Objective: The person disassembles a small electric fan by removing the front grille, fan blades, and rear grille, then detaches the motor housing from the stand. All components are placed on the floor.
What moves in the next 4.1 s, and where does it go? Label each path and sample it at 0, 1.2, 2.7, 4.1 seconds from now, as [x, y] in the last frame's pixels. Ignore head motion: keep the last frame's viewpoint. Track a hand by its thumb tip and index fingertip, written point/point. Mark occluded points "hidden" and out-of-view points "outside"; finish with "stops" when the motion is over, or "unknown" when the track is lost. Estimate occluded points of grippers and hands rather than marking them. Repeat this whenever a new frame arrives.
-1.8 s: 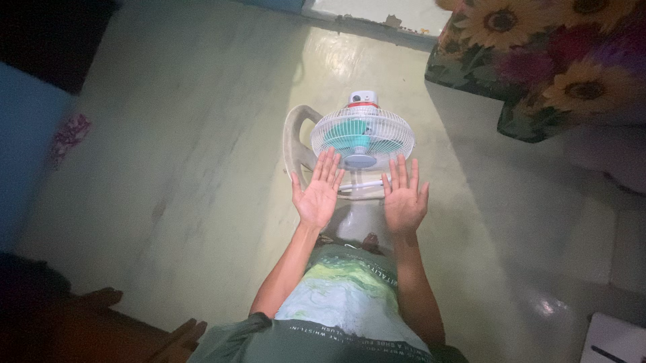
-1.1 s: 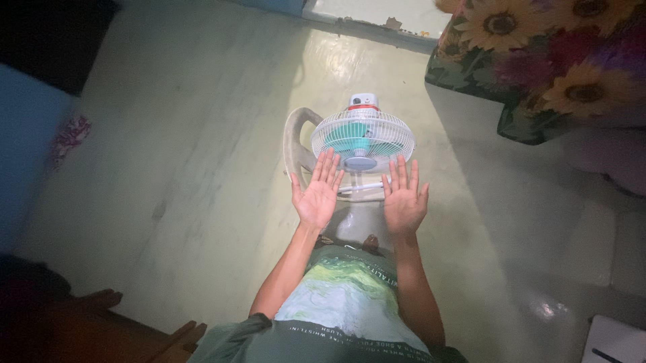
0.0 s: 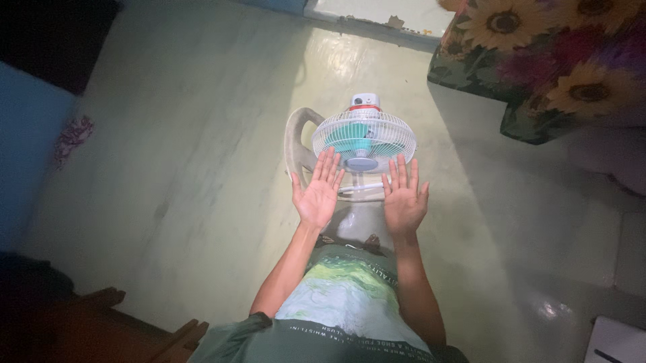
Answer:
white wire front fan grille: [363, 149] [363, 149] [307, 194] [324, 172]
right hand: [428, 181]/[413, 159] [428, 158]/[429, 152] [358, 187]/[360, 180] [377, 178]/[379, 171]

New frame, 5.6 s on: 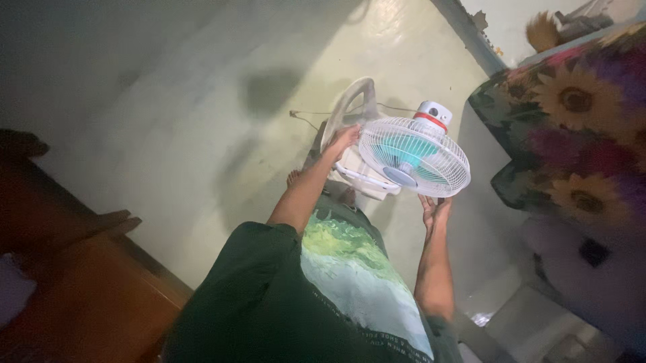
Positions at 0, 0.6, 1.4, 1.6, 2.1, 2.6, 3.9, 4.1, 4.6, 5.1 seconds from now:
white wire front fan grille: [409, 164] [414, 168] [411, 172] [413, 170] [411, 169] [412, 167] [406, 164] [406, 165] [404, 172] [399, 173]
left hand: [361, 121]/[364, 123] [360, 113]/[367, 125] [361, 151]/[366, 154] [365, 153]/[372, 157] [370, 155]/[378, 153] [374, 151]/[388, 157] [384, 151]/[397, 156] [390, 155]/[401, 157] [346, 148]/[354, 152] [350, 146]/[352, 145]

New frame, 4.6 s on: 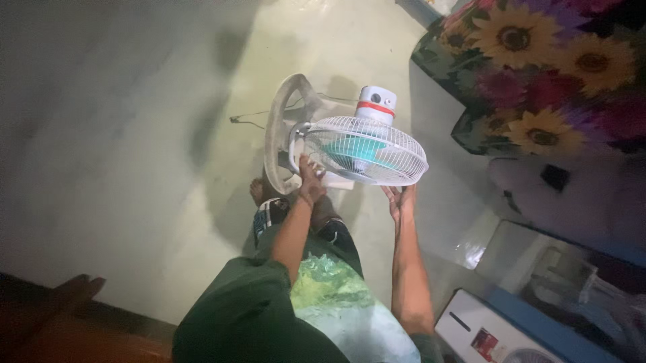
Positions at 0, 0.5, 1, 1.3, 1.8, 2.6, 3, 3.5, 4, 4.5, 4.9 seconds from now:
white wire front fan grille: [362, 160] [358, 164] [356, 163] [357, 162] [353, 165] [348, 219] [314, 247] [314, 238] [354, 211] [353, 205] [349, 204]
left hand: [298, 150]/[308, 149] [301, 150]/[304, 144] [303, 152]/[305, 146] [303, 155]/[307, 147] [299, 160]/[303, 154] [291, 186]/[308, 180] [268, 230]/[270, 210] [259, 231]/[258, 220] [270, 267]/[263, 269] [276, 234]/[281, 233] [290, 197]/[297, 182]
right hand: [409, 173]/[409, 167] [407, 176]/[405, 169] [413, 175]/[401, 166] [411, 177]/[399, 168] [405, 176]/[397, 169] [409, 220]/[401, 204] [362, 240]/[355, 232] [343, 267]/[345, 257] [347, 233]/[347, 233] [345, 223]/[350, 224] [342, 225]/[347, 224]

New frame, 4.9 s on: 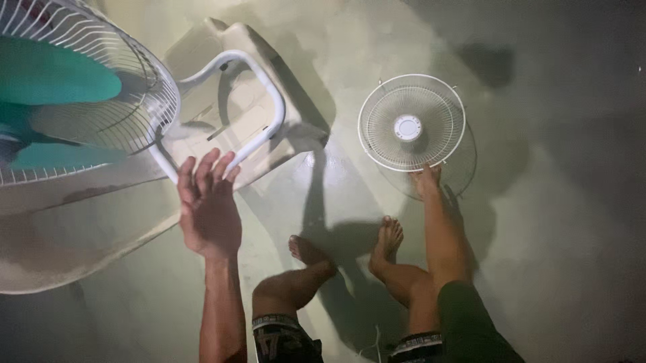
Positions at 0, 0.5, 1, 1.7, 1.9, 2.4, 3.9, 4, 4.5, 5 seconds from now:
white wire front fan grille: [411, 124] [410, 119] [448, 169] stops
small white blade cap nut: outside outside outside outside outside outside [137, 265] [128, 271] [113, 283] [97, 292]
left hand: [185, 205]/[193, 158] [177, 217]/[189, 175] [139, 284]/[163, 229] outside outside/[51, 359] [91, 317]/[104, 275] outside outside outside outside
right hand: [423, 162]/[431, 155] [430, 158]/[428, 158] [381, 181]/[372, 167] [198, 327]/[202, 263] [213, 281]/[215, 240] [201, 228]/[209, 208] [181, 216]/[201, 210] [178, 218]/[197, 212] [170, 224]/[188, 223] [167, 224]/[185, 219]

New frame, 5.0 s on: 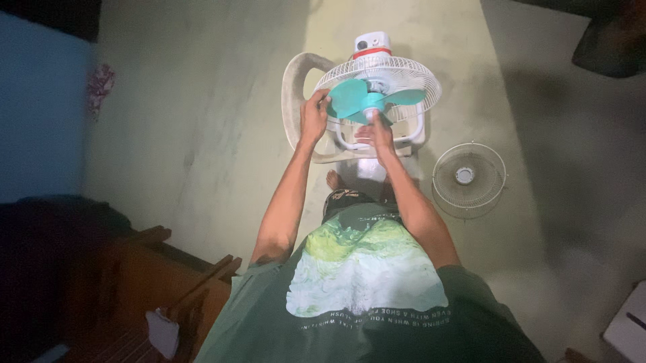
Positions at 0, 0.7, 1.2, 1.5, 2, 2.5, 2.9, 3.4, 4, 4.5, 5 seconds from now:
small white blade cap nut: [371, 115] [369, 113] [370, 114] [368, 115] [368, 115] [368, 115] [366, 118] [362, 113] [365, 105] [365, 99] [359, 97]
left hand: [327, 100]/[329, 92] [325, 100]/[326, 93] [324, 100]/[324, 92] [323, 100]/[324, 92] [322, 100]/[323, 94] [322, 100]/[323, 94] [319, 104]/[319, 97] [313, 106]/[311, 98] [309, 107]/[307, 100] [310, 103]/[307, 97] [304, 101]/[302, 94]
right hand: [375, 114]/[368, 119] [370, 115]/[379, 116] [360, 120]/[378, 115] [356, 124]/[368, 122] [354, 122]/[368, 120] [354, 123]/[369, 121] [357, 120]/[373, 117] [364, 113]/[356, 121] [350, 113]/[364, 107] [349, 115]/[363, 107] [347, 110]/[361, 108]

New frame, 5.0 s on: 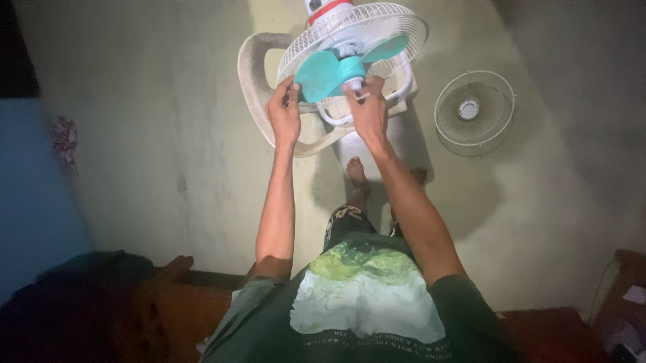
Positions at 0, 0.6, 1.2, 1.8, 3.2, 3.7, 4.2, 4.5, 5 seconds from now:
small white blade cap nut: [353, 85] [323, 90] [323, 92] [324, 98] [499, 180] [480, 182] [475, 177] [478, 173] [478, 173]
left hand: [296, 85]/[293, 76] [267, 97]/[264, 89] [267, 97]/[266, 89] [264, 101]/[262, 93] [447, 188]/[447, 185] [463, 157]/[464, 153] [463, 147]/[467, 141] [457, 154]/[461, 147] [424, 164]/[423, 159]
right hand: [348, 87]/[365, 80] [324, 92]/[338, 88] [319, 100]/[335, 92] [331, 93]/[321, 108] [475, 186]/[484, 186] [461, 188]/[469, 187] [457, 182]/[465, 180] [456, 184]/[466, 182] [444, 181]/[450, 177]

